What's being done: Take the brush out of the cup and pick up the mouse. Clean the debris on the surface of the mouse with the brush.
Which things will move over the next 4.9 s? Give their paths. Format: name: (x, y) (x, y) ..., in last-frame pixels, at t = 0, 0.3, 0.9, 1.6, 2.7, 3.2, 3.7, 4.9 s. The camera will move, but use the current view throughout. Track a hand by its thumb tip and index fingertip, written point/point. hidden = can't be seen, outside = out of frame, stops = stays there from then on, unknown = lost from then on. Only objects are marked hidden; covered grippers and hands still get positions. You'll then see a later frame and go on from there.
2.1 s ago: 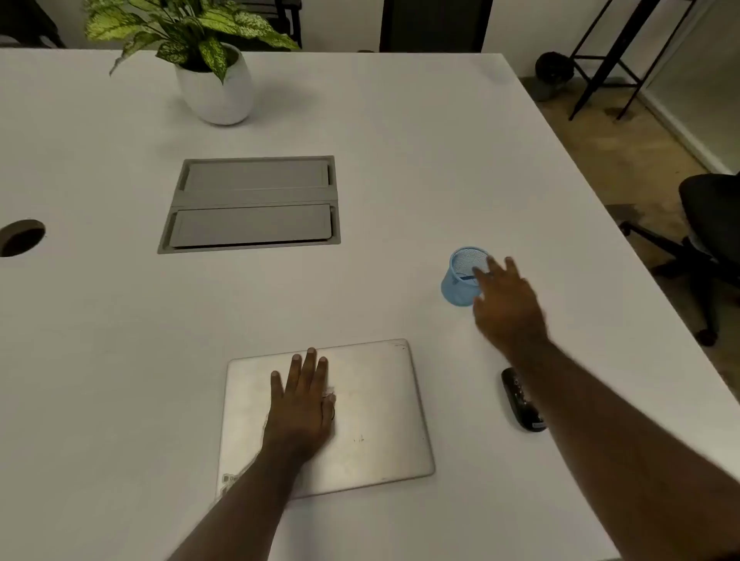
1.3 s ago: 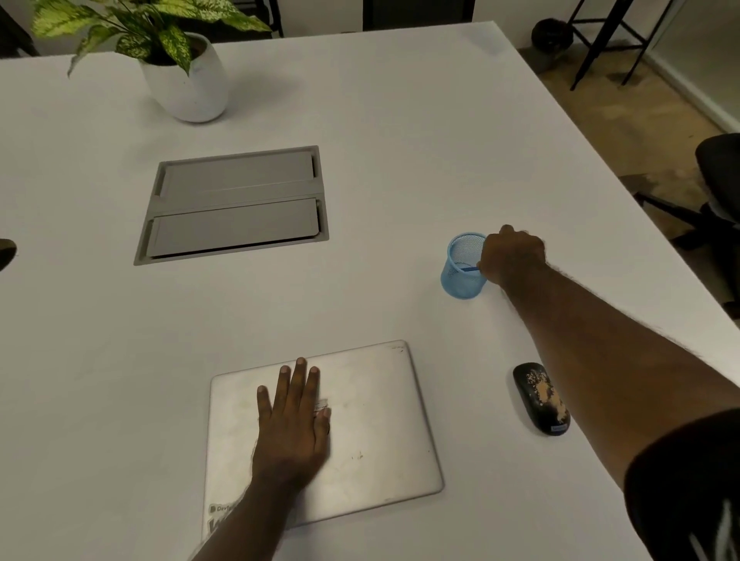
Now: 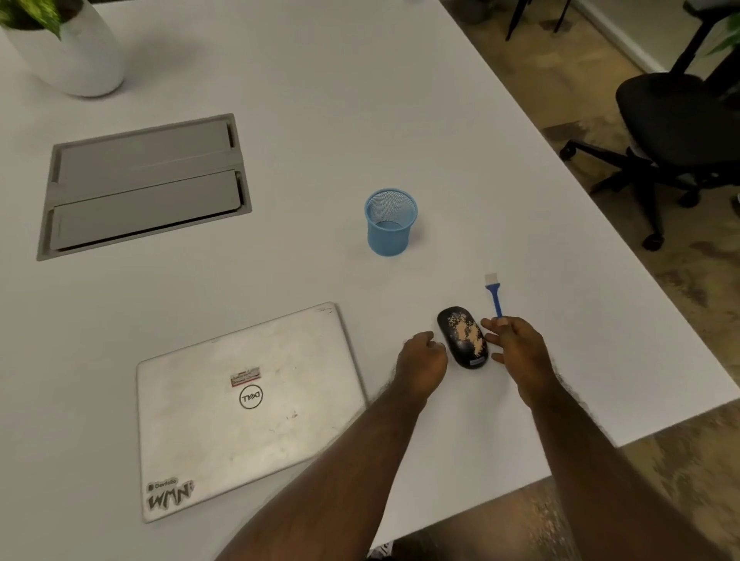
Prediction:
small blue brush: (496, 301) (495, 302) (503, 315) (620, 427) outside outside hidden hidden
black computer mouse: (462, 337) (462, 338) (466, 348) (489, 416) outside outside outside outside
left hand: (437, 347)/(434, 340) (443, 338)/(453, 337) (449, 344)/(452, 337) (470, 402)/(501, 412) outside outside outside outside
right hand: (500, 321)/(489, 320) (493, 324)/(485, 323) (504, 336)/(490, 334) (635, 472)/(615, 454) outside outside unknown

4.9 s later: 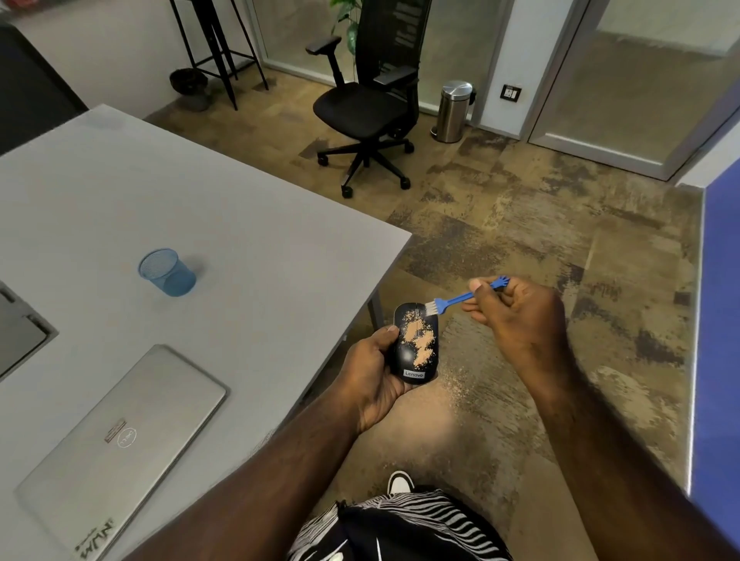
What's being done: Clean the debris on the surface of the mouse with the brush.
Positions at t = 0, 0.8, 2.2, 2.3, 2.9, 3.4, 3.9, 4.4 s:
small blue brush: (464, 297) (466, 289) (473, 296) (472, 296) (467, 294) (482, 287) (477, 314) (492, 294)
black computer mouse: (415, 342) (416, 344) (415, 334) (416, 333) (417, 331) (416, 329) (416, 320) (422, 322)
left hand: (396, 334)/(420, 332) (397, 334)/(421, 333) (395, 325)/(421, 325) (397, 325)/(421, 325) (398, 323)/(425, 322) (399, 315)/(439, 321) (394, 306)/(431, 309) (401, 309)/(439, 317)
right hand: (476, 283)/(471, 279) (476, 277)/(474, 273) (485, 286)/(484, 276) (483, 285)/(483, 275) (477, 281)/(476, 271) (499, 272)/(496, 266) (490, 298)/(486, 292) (504, 282)/(507, 276)

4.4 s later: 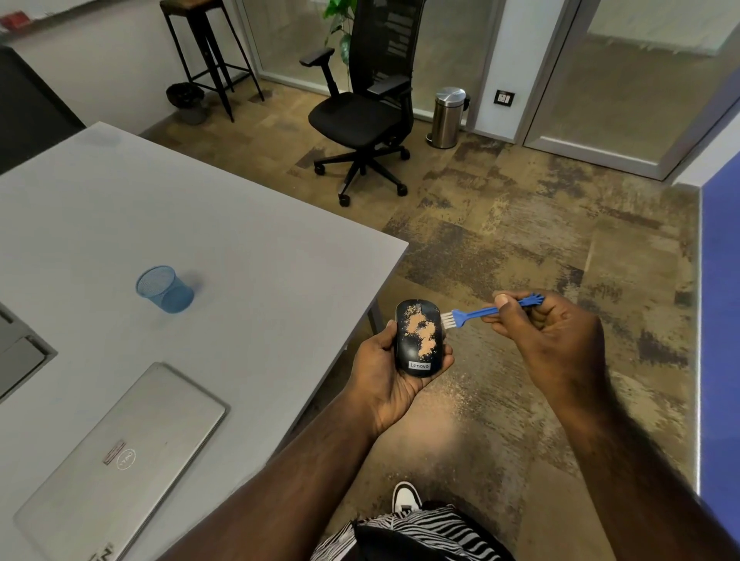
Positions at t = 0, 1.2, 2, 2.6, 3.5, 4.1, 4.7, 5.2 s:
small blue brush: (487, 311) (478, 309) (477, 301) (473, 306) (474, 297) (471, 291) (481, 289) (469, 294)
right hand: (499, 298)/(501, 293) (491, 292)/(488, 289) (489, 286)/(486, 281) (484, 289)/(482, 285) (482, 282)/(480, 277) (479, 277)/(477, 270) (492, 275)/(490, 272) (476, 284)/(469, 280)

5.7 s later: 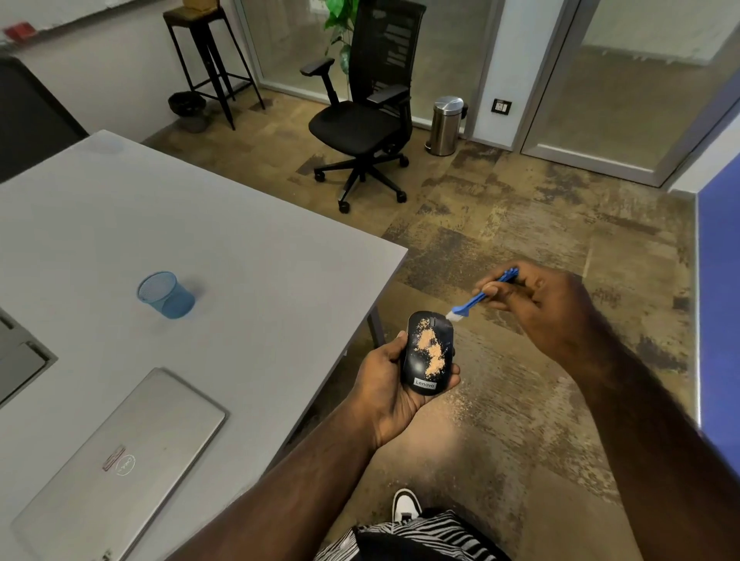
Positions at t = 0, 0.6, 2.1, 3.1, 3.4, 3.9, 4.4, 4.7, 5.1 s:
small blue brush: (480, 296) (480, 312) (480, 300) (474, 298) (471, 301) (471, 304) (477, 297) (477, 295) (474, 301)
right hand: (486, 283)/(479, 282) (488, 301)/(480, 297) (492, 287)/(487, 281) (485, 286)/(479, 280) (481, 288)/(476, 281) (483, 286)/(479, 281) (488, 280)/(483, 275) (488, 280)/(483, 275) (484, 285)/(479, 278)

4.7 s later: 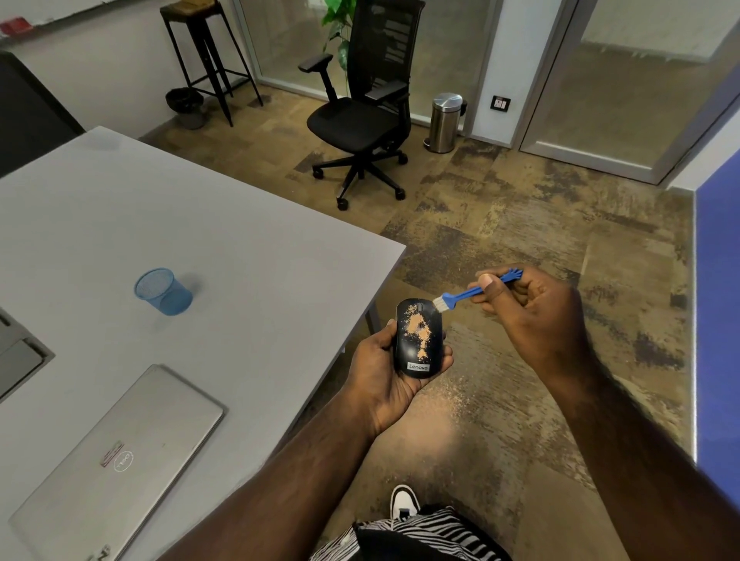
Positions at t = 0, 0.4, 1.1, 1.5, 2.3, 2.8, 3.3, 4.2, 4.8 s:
small blue brush: (474, 290) (471, 297) (485, 310) (457, 336) (470, 299) (467, 299) (468, 291) (476, 281) (475, 282)
left hand: (396, 324)/(437, 332) (396, 324)/(440, 332) (397, 324)/(435, 330) (394, 321)/(429, 319) (395, 318)/(433, 323) (393, 313)/(430, 320) (394, 318)/(430, 324) (402, 320)/(439, 328) (402, 321)/(441, 331)
right hand: (485, 276)/(480, 271) (481, 280)/(476, 273) (500, 290)/(494, 284) (464, 320)/(457, 313) (484, 286)/(477, 272) (481, 281)/(472, 274) (480, 277)/(475, 268) (485, 269)/(479, 260) (489, 268)/(482, 259)

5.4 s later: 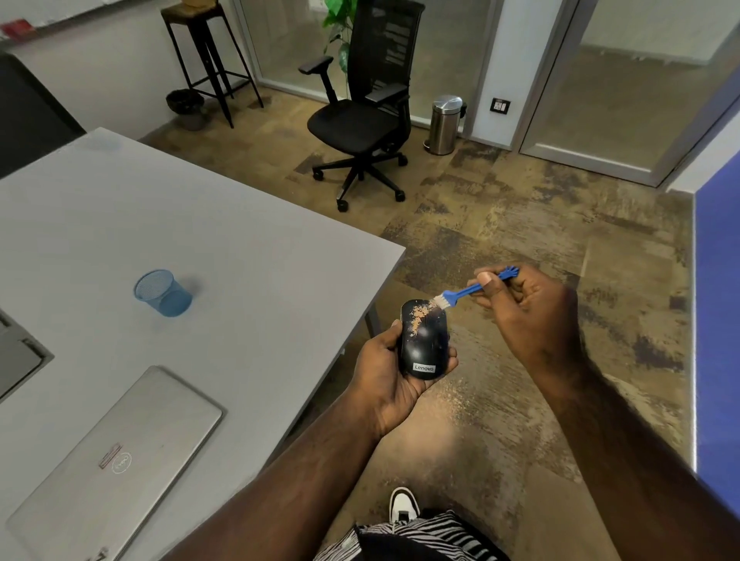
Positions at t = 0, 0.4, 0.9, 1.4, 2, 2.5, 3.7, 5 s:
small blue brush: (473, 288) (470, 291) (471, 282) (463, 290) (460, 290) (463, 280) (466, 295) (479, 317)
right hand: (488, 271)/(480, 263) (484, 272)/(478, 261) (484, 266)/(478, 257) (475, 271)/(470, 261) (470, 270)/(464, 259) (475, 267)/(470, 259) (472, 276)/(466, 271) (491, 293)/(484, 288)

